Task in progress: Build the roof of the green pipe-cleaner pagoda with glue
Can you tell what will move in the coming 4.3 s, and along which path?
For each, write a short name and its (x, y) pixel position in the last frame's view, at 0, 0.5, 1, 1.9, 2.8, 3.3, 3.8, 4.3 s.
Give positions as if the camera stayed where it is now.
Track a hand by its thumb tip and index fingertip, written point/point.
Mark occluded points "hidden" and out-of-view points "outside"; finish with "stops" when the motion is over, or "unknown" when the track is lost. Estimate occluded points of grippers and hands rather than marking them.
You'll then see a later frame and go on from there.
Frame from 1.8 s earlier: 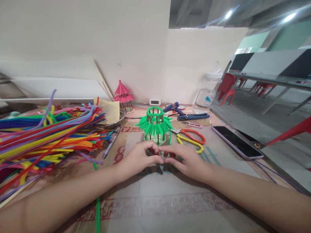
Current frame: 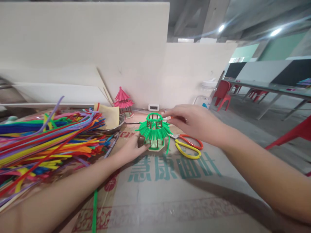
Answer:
blue-handled pliers: hidden hidden hidden (182, 123) (179, 121) (176, 120) (173, 125) (173, 125)
right hand: (170, 121)/(162, 120) (167, 124)/(157, 122) (166, 124)/(156, 122) (182, 126)/(178, 126) unknown

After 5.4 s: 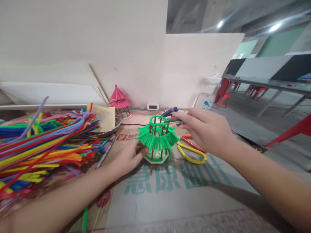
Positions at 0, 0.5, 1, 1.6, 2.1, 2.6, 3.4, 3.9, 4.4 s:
green pipe-cleaner pagoda: (158, 138) (158, 141) (156, 139) (155, 139) (152, 136) (151, 134) (159, 146) stops
red and yellow scissors: (189, 148) (189, 148) (189, 148) (189, 148) (189, 148) (191, 141) (198, 124) (198, 127) (198, 129)
blue-handled pliers: (180, 120) (178, 127) (180, 121) (179, 127) (190, 122) stops
left hand: (149, 150)/(150, 144) (147, 151)/(151, 148) (142, 151)/(150, 146) (146, 151)/(149, 154) (151, 146)/(151, 146) (148, 144)/(150, 137) (154, 156)/(157, 150) stops
right hand: (181, 123)/(173, 115) (176, 130)/(169, 120) (184, 123)/(174, 115) (181, 127)/(171, 119) (187, 128)/(179, 121) unknown

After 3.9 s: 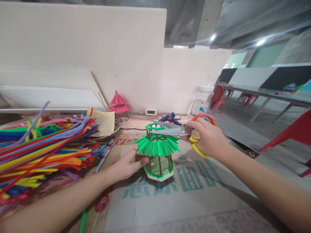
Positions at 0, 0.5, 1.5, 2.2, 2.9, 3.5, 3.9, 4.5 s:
red and yellow scissors: (190, 132) (191, 133) (190, 136) (196, 130) (186, 140) (189, 135) (190, 132) (195, 129)
left hand: (153, 160)/(156, 155) (153, 159)/(156, 154) (153, 161)/(152, 158) (145, 159)/(151, 159) (144, 157)/(151, 154) (144, 159)/(152, 156) (144, 153)/(150, 152) (149, 166)/(151, 161)
right hand: (184, 135)/(185, 125) (183, 136)/(185, 125) (185, 137)/(187, 129) (185, 132)/(187, 121) (177, 146)/(180, 133) (181, 138)/(184, 128) (183, 135)/(186, 126) (186, 131)/(188, 119)

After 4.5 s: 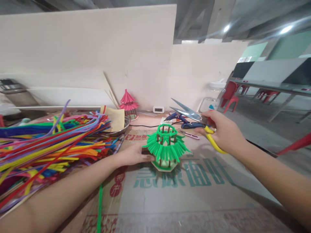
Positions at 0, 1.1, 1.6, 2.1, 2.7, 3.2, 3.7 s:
red and yellow scissors: (205, 124) (194, 141) (191, 141) (191, 141) (199, 140) stops
left hand: (157, 159)/(159, 155) (153, 151)/(160, 145) (153, 151)/(158, 144) (153, 153)/(158, 142) (152, 152)/(157, 142) (156, 153)/(161, 142) (156, 153)/(161, 143)
right hand: (195, 127)/(197, 116) (191, 139)/(185, 131) (189, 136)/(186, 134) (189, 136)/(186, 134) (193, 129)/(192, 128) (196, 147)/(181, 149) (192, 151)/(184, 150)

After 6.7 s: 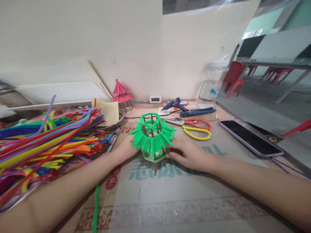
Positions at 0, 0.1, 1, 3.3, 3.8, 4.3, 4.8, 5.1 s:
green pipe-cleaner pagoda: (153, 137) (154, 137) (167, 144) (168, 140) (166, 134) (163, 135) (163, 139) (163, 139)
long green pipe cleaner: (97, 197) (97, 197) (97, 197) (97, 197) (97, 197) (109, 166) (124, 125) (174, 98)
right hand: (165, 155)/(168, 155) (164, 157)/(169, 156) (170, 142)/(166, 144) (175, 144)/(172, 145) (182, 131)/(176, 126) (180, 125)/(177, 123) (211, 76)/(199, 81) (177, 102)/(168, 101)

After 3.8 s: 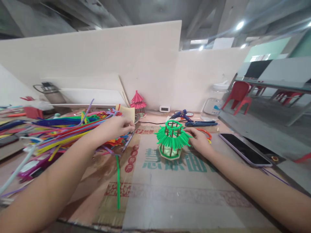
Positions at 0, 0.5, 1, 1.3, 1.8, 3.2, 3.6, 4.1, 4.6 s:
green pipe-cleaner pagoda: (172, 138) (170, 139) (173, 137) (173, 137) (171, 133) (170, 132) (170, 132) (171, 136) (172, 138)
long green pipe cleaner: (119, 181) (133, 153) (149, 123) (184, 110) (191, 102) (197, 105) (191, 108) (179, 120) (175, 125)
right hand: (187, 137)/(181, 132) (185, 131)/(182, 130) (207, 99)/(201, 100) (185, 112)/(180, 111) (199, 104)/(190, 103) (205, 105)/(200, 106) (197, 108)/(191, 108) (186, 119)/(180, 119) (183, 123)/(180, 125)

